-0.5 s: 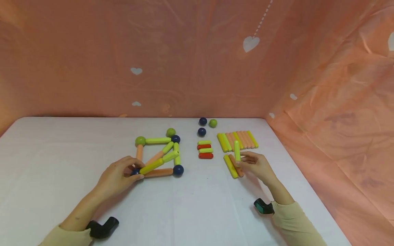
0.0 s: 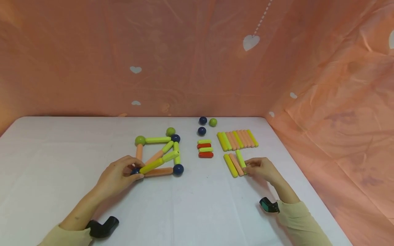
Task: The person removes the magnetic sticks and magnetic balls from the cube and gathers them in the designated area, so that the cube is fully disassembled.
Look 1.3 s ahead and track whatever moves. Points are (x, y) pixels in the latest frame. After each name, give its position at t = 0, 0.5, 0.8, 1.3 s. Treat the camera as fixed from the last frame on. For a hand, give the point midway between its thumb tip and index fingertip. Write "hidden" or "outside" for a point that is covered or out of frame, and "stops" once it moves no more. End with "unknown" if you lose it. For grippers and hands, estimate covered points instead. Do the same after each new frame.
long lime magnetic stick: (241, 161) (241, 170) (241, 170) hidden
right hand: (241, 167) (238, 161) (220, 152) (197, 145)

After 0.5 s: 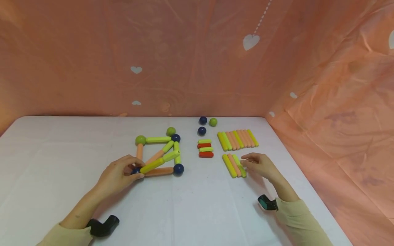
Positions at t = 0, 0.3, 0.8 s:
right hand: (238, 161) (221, 151) (197, 145)

